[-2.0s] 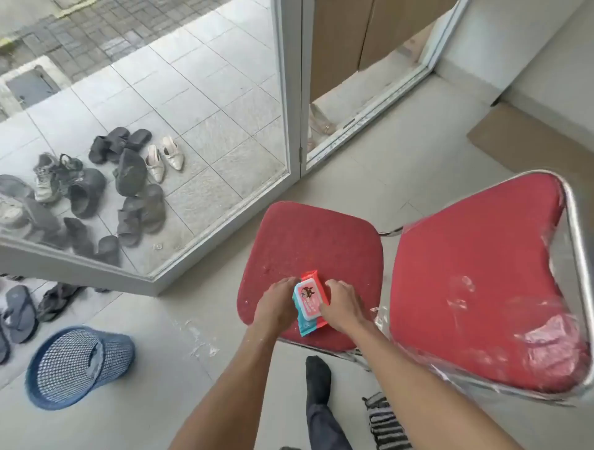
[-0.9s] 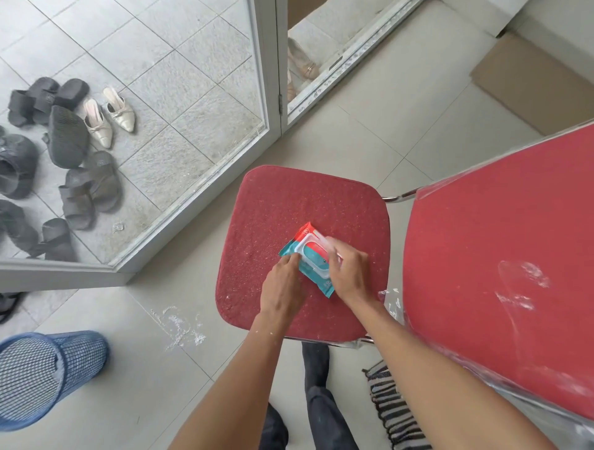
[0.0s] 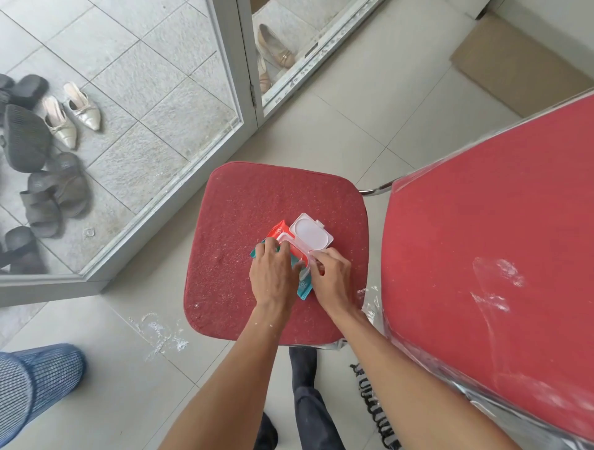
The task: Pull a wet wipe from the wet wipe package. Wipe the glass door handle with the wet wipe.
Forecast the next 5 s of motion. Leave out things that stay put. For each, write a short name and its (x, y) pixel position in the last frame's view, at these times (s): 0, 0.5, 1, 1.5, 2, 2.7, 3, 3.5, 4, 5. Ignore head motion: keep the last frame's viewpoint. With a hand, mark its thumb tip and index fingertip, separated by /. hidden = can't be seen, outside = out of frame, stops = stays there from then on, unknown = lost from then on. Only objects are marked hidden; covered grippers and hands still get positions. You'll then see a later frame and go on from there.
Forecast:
white wet wipe: hidden hidden hidden (298, 251) (333, 229) (319, 279) (309, 284) (287, 260) outside hidden
left hand: (303, 261)/(284, 247) (272, 246)/(271, 253) (274, 245)/(272, 252) (295, 271)/(292, 249) (294, 274)/(293, 251) (277, 283)/(280, 252) (276, 295)/(283, 263) (279, 256)/(279, 262) outside unknown
right hand: (313, 259)/(311, 253) (303, 261)/(302, 253) (292, 254)/(292, 256) (304, 251)/(302, 256) (346, 229)/(347, 230) (311, 264)/(305, 257) (300, 274)/(298, 261) (288, 254)/(291, 249) outside unknown

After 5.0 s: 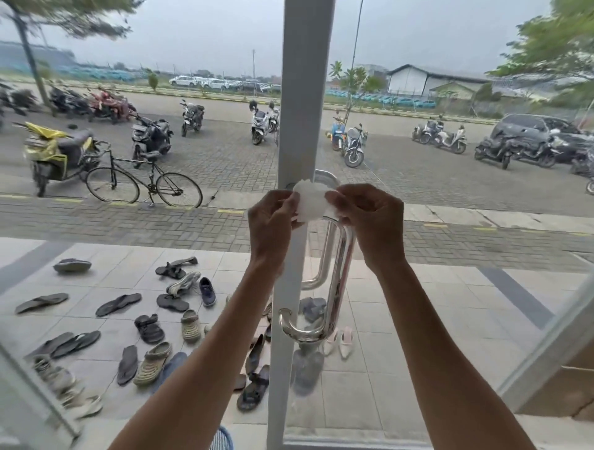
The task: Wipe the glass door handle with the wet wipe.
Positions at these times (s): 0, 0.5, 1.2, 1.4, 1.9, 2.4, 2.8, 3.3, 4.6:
white wet wipe: (311, 200) (313, 183) (318, 195) (313, 194) (315, 205) (298, 195) (292, 195) stops
left hand: (295, 197)/(301, 198) (282, 181)/(289, 182) (310, 227)/(320, 197) (310, 212)/(311, 190) (311, 200)/(318, 189) (296, 167)/(295, 173) (285, 172)/(279, 174) (287, 189)/(276, 184) (277, 193)/(286, 176)
right hand: (330, 198)/(336, 193) (337, 166)/(335, 166) (322, 149)/(324, 153) (322, 138)/(325, 144) (324, 178)/(329, 165) (307, 174)/(313, 169) (293, 174)/(297, 171) (309, 192)/(317, 181) (293, 206)/(297, 197)

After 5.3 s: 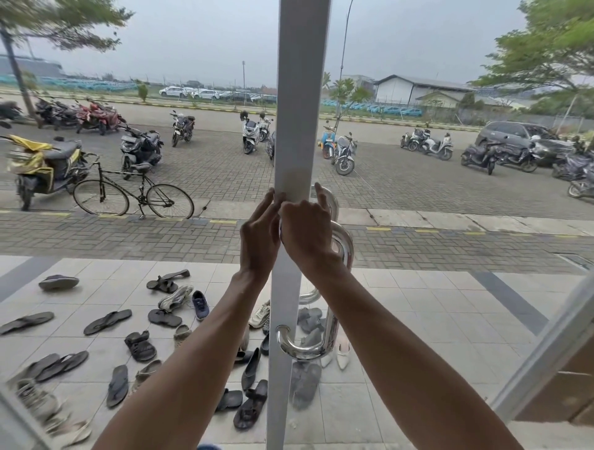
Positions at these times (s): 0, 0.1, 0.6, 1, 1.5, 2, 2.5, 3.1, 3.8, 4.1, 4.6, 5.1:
white wet wipe: (294, 217) (294, 217) (296, 217) (328, 228) (334, 231) (338, 236) (347, 256) (341, 280) (342, 277) (336, 304) (339, 287) (332, 327)
left hand: (281, 216)/(281, 196) (280, 218)/(280, 196) (281, 216)/(287, 200) (283, 226)/(292, 207) (290, 234)/(293, 210) (293, 236)/(295, 210) (292, 235)/(296, 209) (292, 237)/(293, 209) (294, 238)/(291, 208) (292, 237)/(292, 209) stops
right hand: (287, 217)/(285, 222) (288, 217)/(286, 223) (300, 225)/(298, 226) (326, 239)/(330, 217) (330, 244)/(341, 222) (329, 241)/(345, 225) (340, 252)/(348, 258) (330, 277)/(343, 280) (332, 274)/(341, 278) (325, 301)/(337, 302) (328, 287)/(340, 284) (324, 324)/(329, 327)

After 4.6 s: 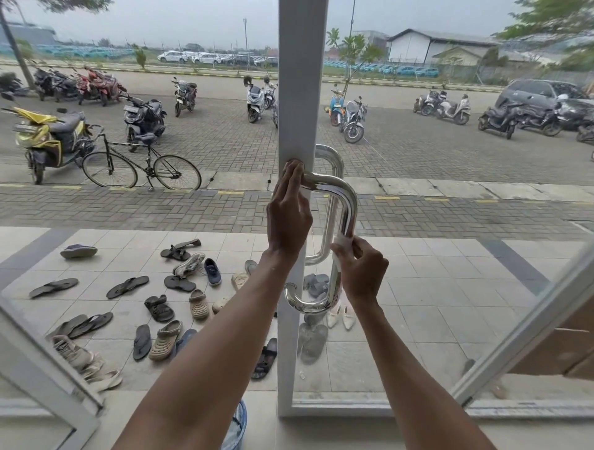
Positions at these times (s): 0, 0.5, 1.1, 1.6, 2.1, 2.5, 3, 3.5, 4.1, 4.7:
white wet wipe: (343, 244) (337, 282) (332, 299) (327, 305) (332, 300) (336, 289) (352, 214) (323, 183) (304, 178) (299, 177)
left hand: (294, 196)/(295, 167) (294, 196)/(295, 165) (290, 196)/(294, 166) (291, 199)/(291, 168) (305, 218)/(290, 179) (300, 219)/(289, 178) (298, 217)/(290, 177) (298, 216)/(283, 178) (298, 196)/(303, 189) (301, 183)/(311, 188)
right hand: (333, 243)/(344, 241) (329, 279)/(333, 282) (324, 295)/(330, 297) (316, 301)/(324, 309) (323, 297)/(336, 302) (327, 286)/(337, 286) (337, 209)/(354, 205) (308, 195)/(317, 175) (297, 162)/(308, 160) (303, 163)/(321, 190)

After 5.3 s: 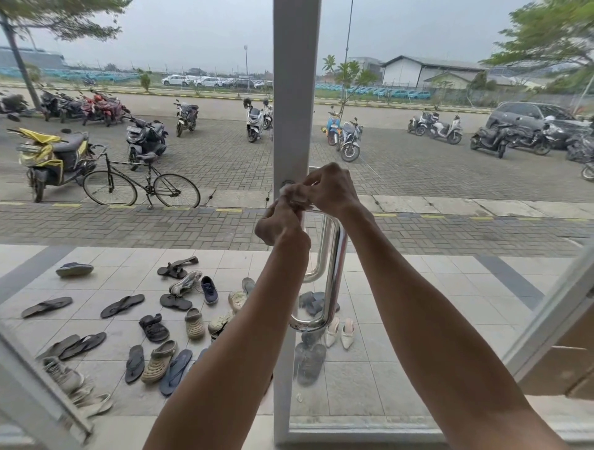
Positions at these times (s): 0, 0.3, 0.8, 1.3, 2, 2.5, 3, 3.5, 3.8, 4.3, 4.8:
white wet wipe: (292, 195) (296, 197) (298, 198) (295, 197) (298, 199) (298, 200) (318, 201) (330, 206) (348, 227) (337, 244) (337, 260)
left hand: (293, 188)/(294, 200) (296, 212)/(307, 197) (301, 215)/(282, 179) (276, 202)/(278, 176) (286, 196)/(283, 191) (290, 197)/(291, 184) (315, 221)/(312, 201) (337, 236)/(337, 213) (341, 249)/(348, 229) (336, 248)/(329, 236) (333, 263)/(329, 252)
right hand: (289, 188)/(300, 190) (293, 185)/(302, 199) (293, 186)/(297, 189) (288, 187)/(294, 185) (294, 194)/(296, 190) (297, 197)/(296, 192) (317, 206)/(318, 196) (338, 216)/(339, 205) (346, 237)/(351, 232) (338, 251)/(349, 246) (332, 262)/(344, 258)

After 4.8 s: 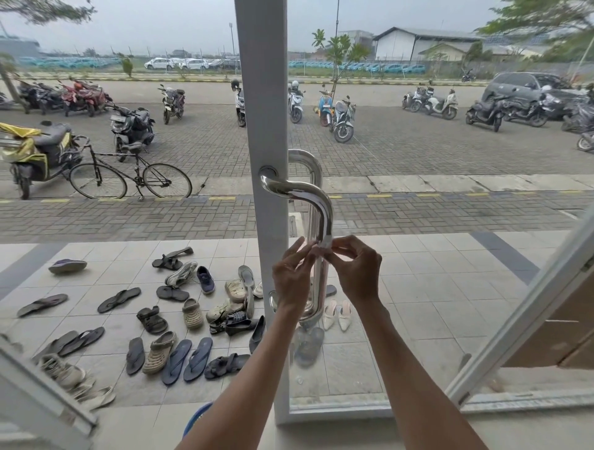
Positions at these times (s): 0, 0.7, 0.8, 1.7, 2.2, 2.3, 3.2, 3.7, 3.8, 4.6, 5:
white wet wipe: (322, 248) (318, 268) (319, 278) (319, 283) (317, 294) (316, 298) (315, 309) (305, 315) stops
left hand: (318, 252)/(314, 240) (315, 271)/(313, 269) (316, 281)/(310, 276) (320, 285)/(316, 271) (316, 298)/(313, 286) (317, 302)/(314, 289) (309, 314)/(309, 294) (297, 317)/(297, 289) (296, 318)/(297, 286) (296, 316)/(299, 315) (298, 316)/(302, 316)
right hand: (316, 250)/(329, 246) (314, 270)/(325, 267) (314, 279)/(325, 275) (314, 282)/(325, 279) (312, 296)/(323, 294) (311, 301)/(322, 298) (317, 312)/(320, 307) (300, 320)/(310, 315) (300, 318)/(315, 305) (294, 320)/(329, 303) (300, 319)/(339, 308)

